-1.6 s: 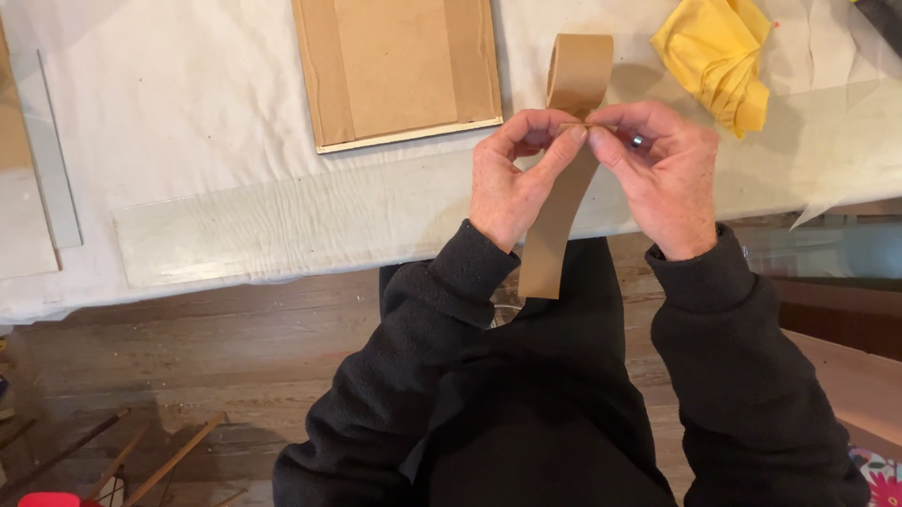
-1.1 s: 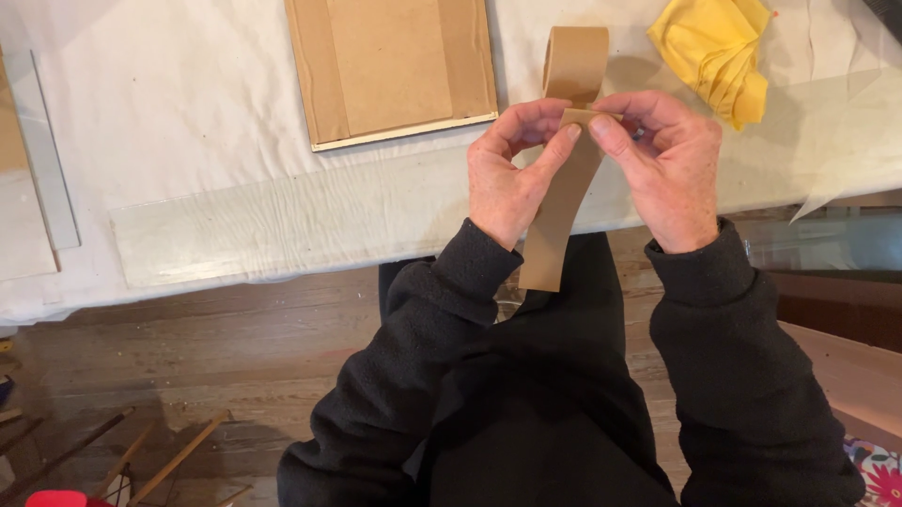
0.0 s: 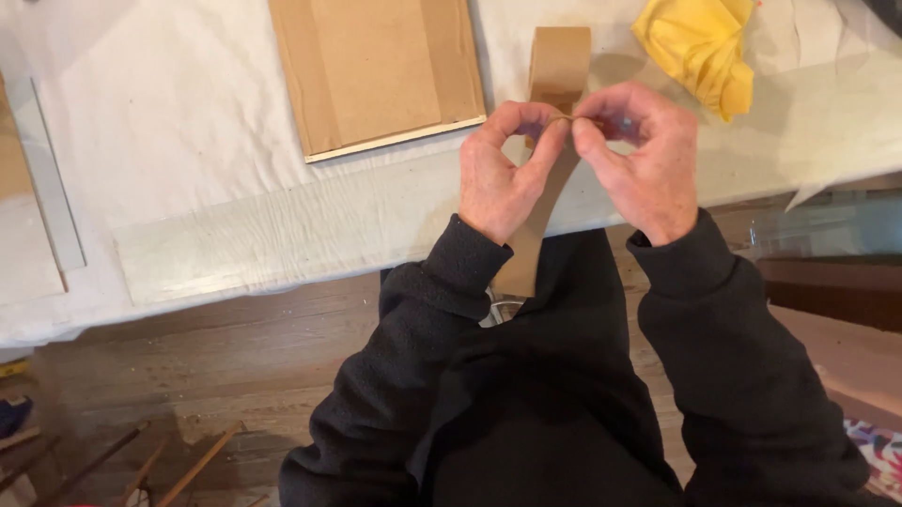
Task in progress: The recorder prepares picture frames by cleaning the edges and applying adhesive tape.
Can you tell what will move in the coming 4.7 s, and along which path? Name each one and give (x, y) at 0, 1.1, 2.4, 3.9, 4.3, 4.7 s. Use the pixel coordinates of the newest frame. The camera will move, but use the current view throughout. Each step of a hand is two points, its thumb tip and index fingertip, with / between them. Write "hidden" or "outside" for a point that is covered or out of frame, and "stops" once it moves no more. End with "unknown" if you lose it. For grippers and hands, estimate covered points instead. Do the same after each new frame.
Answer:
brown paper tape strip: (533, 223) (534, 230) (565, 237) (545, 194) (539, 210) (547, 197)
black and yellow utility knife: (888, 14) (888, 14) (888, 14) (866, 31) (702, 116) (679, 101)
left hand: (560, 126)/(552, 119) (557, 138)/(547, 128) (554, 160)/(550, 151) (517, 124)/(513, 108) (531, 124)/(527, 102) (559, 132)/(553, 102)
right hand: (581, 121)/(583, 110) (571, 144)/(575, 128) (578, 154)/(587, 139) (860, 72)/(899, 17) (680, 150)/(667, 105) (652, 138)/(640, 86)

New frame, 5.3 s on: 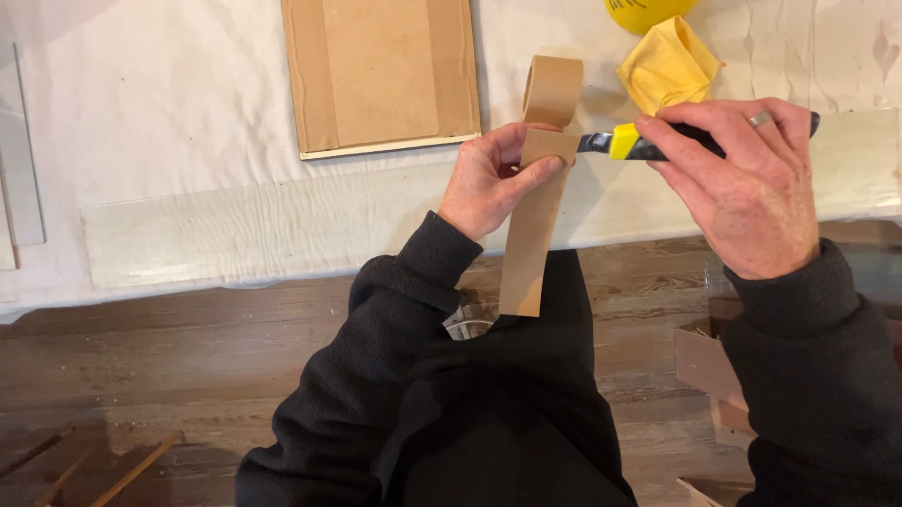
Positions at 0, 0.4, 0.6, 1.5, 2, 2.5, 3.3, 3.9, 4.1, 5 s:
brown paper tape strip: (533, 223) (518, 232) (526, 227) (514, 232) (514, 225) (514, 228) (503, 231) (503, 231) (510, 221) (484, 135)
black and yellow utility knife: (676, 141) (717, 127) (721, 151) (667, 140) (671, 141) (662, 146) (665, 138) (679, 133) (762, 100) (813, 73)
left hand: (555, 163)/(559, 131) (551, 171)/(553, 137) (547, 169)/(550, 132) (554, 176)/(557, 154) (555, 170)/(541, 176) (559, 174)/(540, 177) (554, 175)/(543, 172) (556, 177)/(543, 177) (552, 163)/(552, 157) (463, 69)/(484, 52)
right hand: (654, 172)/(645, 123) (696, 159)/(701, 117) (705, 179)/(709, 133) (649, 169)/(632, 132) (652, 173)/(635, 133) (647, 176)/(634, 135) (650, 170)/(634, 127) (668, 167)/(653, 126) (752, 146)/(762, 103) (634, 67)/outside

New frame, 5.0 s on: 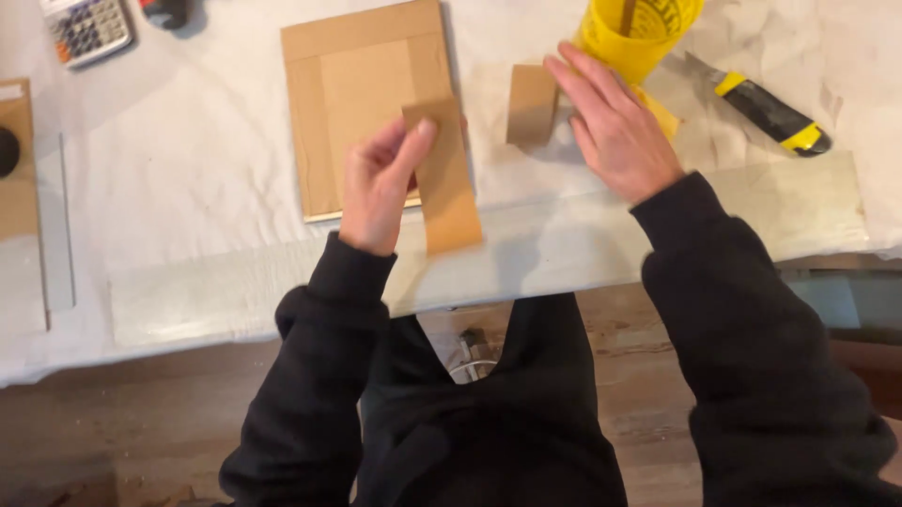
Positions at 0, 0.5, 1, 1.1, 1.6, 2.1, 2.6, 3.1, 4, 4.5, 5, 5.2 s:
brown paper tape strip: (444, 179) (391, 327) (411, 319) (424, 306) (451, 335) (450, 359) (485, 295) (405, 266) (367, 255) stops
roll of brown paper tape: (533, 104) (505, 87) stops
foam brush with wooden handle: (629, 17) (629, 17) (629, 17) (629, 17) (629, 17) hidden hidden hidden outside (654, 6) outside outside
left hand: (420, 124)/(441, 109) (356, 245)/(378, 229) (373, 248)/(390, 252) (389, 241)/(399, 265) (398, 255)/(421, 261) (416, 307)/(411, 280) (396, 281)/(392, 272) (308, 277)/(300, 269) (663, 70)/outside (642, 95)/outside (643, 92)/outside (645, 91)/outside
right hand: (577, 116)/(554, 61) (518, 77)/(520, 55) (495, 103)/(504, 81) (465, 203)/(467, 181) (428, 305)/(416, 270) (435, 314)/(432, 300) (486, 304)/(488, 288) (477, 266)/(469, 240) outside (651, 14)/(666, 18) outside outside

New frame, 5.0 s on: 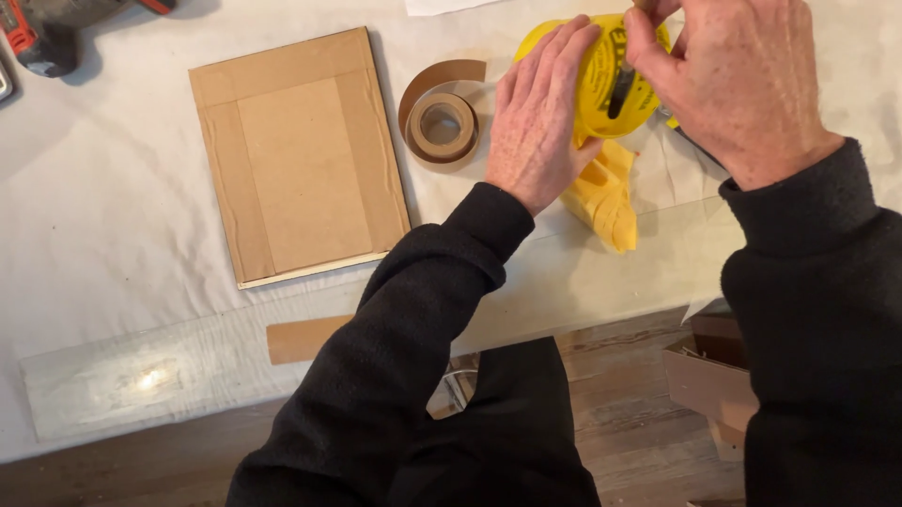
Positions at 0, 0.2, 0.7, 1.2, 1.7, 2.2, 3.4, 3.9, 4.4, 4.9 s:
brown paper tape strip: (310, 339) (310, 339) (310, 339) (310, 339) (365, 361) (381, 341) (379, 321) (378, 314) (390, 307) (390, 307)
foam brush with wooden handle: (629, 68) (623, 65) (646, 56) (623, 205) (408, 393) (453, 370) (454, 380) (460, 367) (396, 388) (237, 437)
left hand: (599, 144)/(587, 29) (602, 142)/(589, 27) (606, 128)/(566, 14) (465, 330)/(424, 277) (340, 389)/(314, 355) (348, 373)/(312, 349) (398, 417)/(376, 372) (411, 410)/(364, 354) (396, 435)/(356, 372) (306, 417)/(266, 385)
right hand: (637, 20)/(659, 25) (631, 24)/(651, 27) (667, 28)/(681, 36) (671, 269)/(655, 250) (432, 381)/(458, 363) (493, 344)/(496, 335) (498, 350)/(492, 339) (508, 341)/(500, 332) (426, 372)/(443, 351) (285, 391)/(288, 379)

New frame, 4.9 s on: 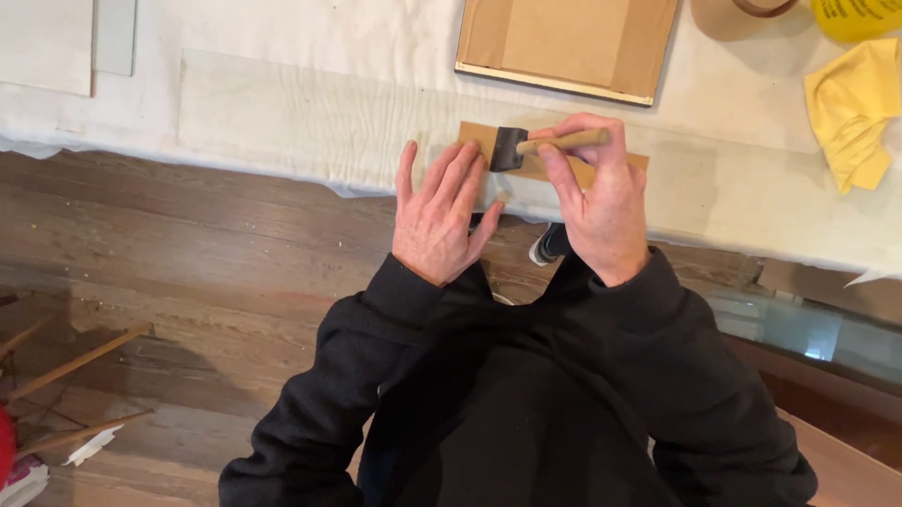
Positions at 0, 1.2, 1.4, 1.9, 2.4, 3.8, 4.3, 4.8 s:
foam brush with wooden handle: (547, 144) (558, 153) (655, 188) (565, 145) (760, 172) (444, 103) hidden hidden
left hand: (496, 206)/(477, 156) (473, 188)/(480, 160) (476, 190)/(483, 164) (471, 190)/(478, 161) (556, 218)/(555, 196) (613, 246)/(597, 197) (611, 233)/(626, 171) (598, 229)/(603, 165)
right hand: (546, 147)/(571, 128) (553, 155)/(578, 137) (659, 193)/(681, 179) (568, 146)/(586, 129) (773, 158)/(801, 150) (456, 120)/(464, 97) unknown

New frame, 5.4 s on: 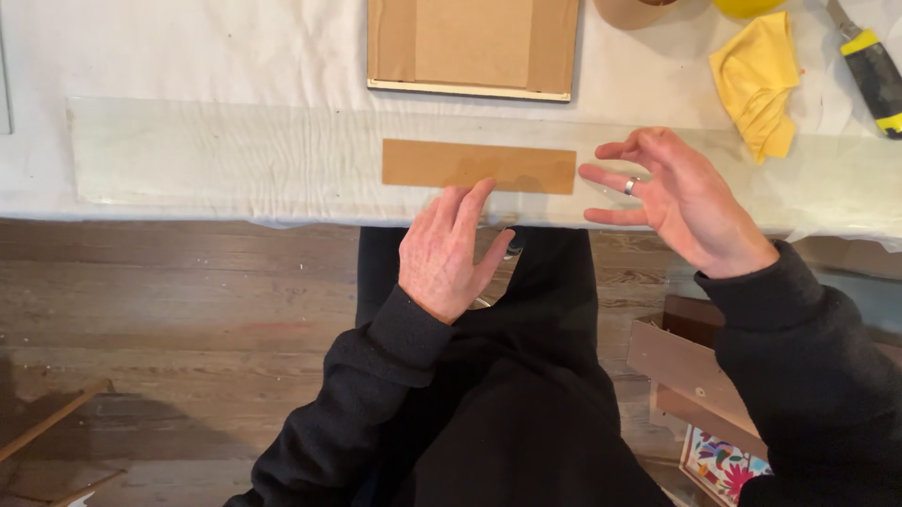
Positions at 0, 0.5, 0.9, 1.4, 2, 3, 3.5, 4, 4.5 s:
brown paper tape strip: (478, 166) (478, 166) (473, 162) (471, 164) (497, 147) (466, 95) stops
left hand: (505, 235)/(486, 179) (511, 235)/(484, 169) (520, 193)/(533, 142) (515, 192)/(522, 129) (431, 187)/(403, 123) (367, 81)/(361, 20) (365, 82)/(358, 25) stops
right hand: (652, 135)/(626, 154) (649, 124)/(615, 153) (638, 143)/(608, 148) (569, 184)/(564, 148) (571, 140)/(573, 124) (560, 90)/(563, 89) (556, 91)/(562, 88) (555, 96)/(561, 89) (553, 99)/(561, 92)

